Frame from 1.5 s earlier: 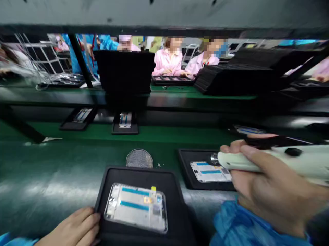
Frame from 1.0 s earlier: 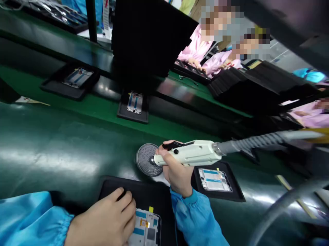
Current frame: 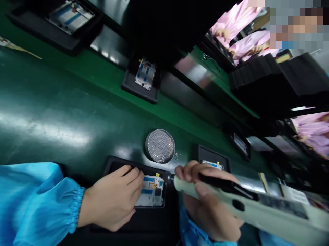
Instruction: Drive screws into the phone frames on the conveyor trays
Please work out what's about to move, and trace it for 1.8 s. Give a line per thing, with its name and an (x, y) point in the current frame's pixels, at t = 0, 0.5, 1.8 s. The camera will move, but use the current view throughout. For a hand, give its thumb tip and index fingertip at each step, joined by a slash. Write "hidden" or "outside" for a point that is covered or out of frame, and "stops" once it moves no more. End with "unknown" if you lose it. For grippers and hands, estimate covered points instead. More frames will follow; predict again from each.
pale green electric screwdriver: (252, 208) (223, 206) (328, 234)
silver phone frame with blue strips: (144, 191) (144, 192) (159, 214)
left hand: (139, 208)/(141, 180) (140, 208)/(140, 186) (147, 236)/(155, 215)
right hand: (199, 182)/(209, 171) (174, 185)/(180, 175) (270, 196)/(286, 192)

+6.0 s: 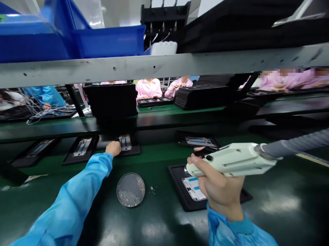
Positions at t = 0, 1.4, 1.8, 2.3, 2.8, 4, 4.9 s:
pale green electric screwdriver: hidden (141, 164) (133, 164) (132, 165) (124, 204) (113, 210) (162, 185)
silver phone frame with blue strips: (196, 188) hidden outside outside outside outside outside

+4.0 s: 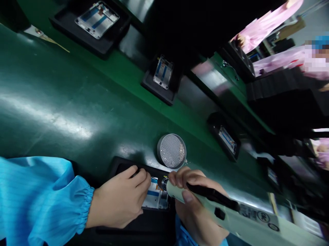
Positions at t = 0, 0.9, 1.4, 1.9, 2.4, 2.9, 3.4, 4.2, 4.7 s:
pale green electric screwdriver: (239, 220) outside hidden hidden hidden hidden hidden hidden hidden
black tray: (141, 198) (141, 198) (141, 198) (141, 198) (141, 198) (141, 198) (141, 198) (141, 198) (129, 184)
silver phone frame with blue strips: (149, 192) (160, 216) (168, 233) (171, 231) (171, 231) (182, 238) outside outside (147, 218)
left hand: (147, 209)/(146, 185) (155, 243)/(165, 224) outside/(171, 238) (155, 241)/(171, 230) (147, 236)/(170, 226) (149, 235)/(174, 228) (158, 241)/(174, 235) (163, 222)/(172, 216) (126, 174)/(116, 170)
right hand: (184, 190)/(191, 184) outside unknown

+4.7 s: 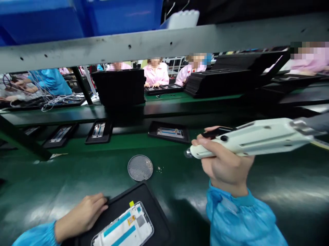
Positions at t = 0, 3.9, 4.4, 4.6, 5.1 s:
pale green electric screwdriver: (249, 140) (194, 139) (194, 140) (178, 146) (142, 145)
black tray: (126, 222) (117, 137) stops
silver phone frame with blue strips: (123, 228) (115, 135) stops
black tray: (169, 132) (122, 229) (135, 230) (133, 218) (133, 218)
silver phone frame with blue strips: (170, 133) outside (126, 231) (132, 220) (137, 215)
left hand: (108, 202)/(106, 208) outside/(97, 237) outside/(126, 227) outside/(137, 213) (135, 237)/(137, 212)
right hand: (199, 137)/(211, 132) (176, 131)/(177, 130) (172, 141)/(177, 132) (160, 148)/(165, 142) (129, 150)/(133, 146)

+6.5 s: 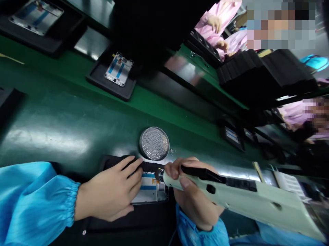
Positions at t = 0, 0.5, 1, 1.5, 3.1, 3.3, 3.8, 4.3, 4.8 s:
pale green electric screwdriver: (236, 195) (223, 194) (222, 193) (219, 193) outside outside outside outside outside
silver phone frame with blue strips: (145, 187) (144, 188) (144, 188) (144, 188) (168, 217) (167, 214) (164, 212) (167, 216) (167, 216)
left hand: (137, 208)/(143, 179) (136, 209)/(142, 181) (136, 208)/(142, 181) (136, 209)/(142, 182) (154, 236)/(163, 215) (154, 233)/(163, 213) (152, 226)/(166, 211) (160, 228)/(172, 214) (161, 228)/(172, 214)
right hand: (180, 176)/(186, 165) (176, 176)/(181, 165) (176, 178)/(179, 167) (174, 177)/(177, 168) (320, 185)/outside (312, 180)/outside (295, 173)/(326, 176) (287, 170)/(327, 175) (290, 171)/(326, 173)

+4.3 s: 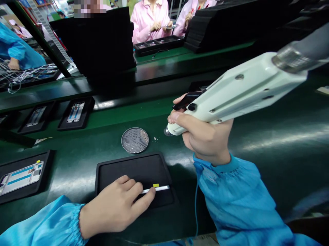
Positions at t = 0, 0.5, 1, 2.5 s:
left hand: (139, 200)/(153, 189) (138, 199)/(152, 189) (140, 202)/(153, 190) (134, 206)/(145, 195)

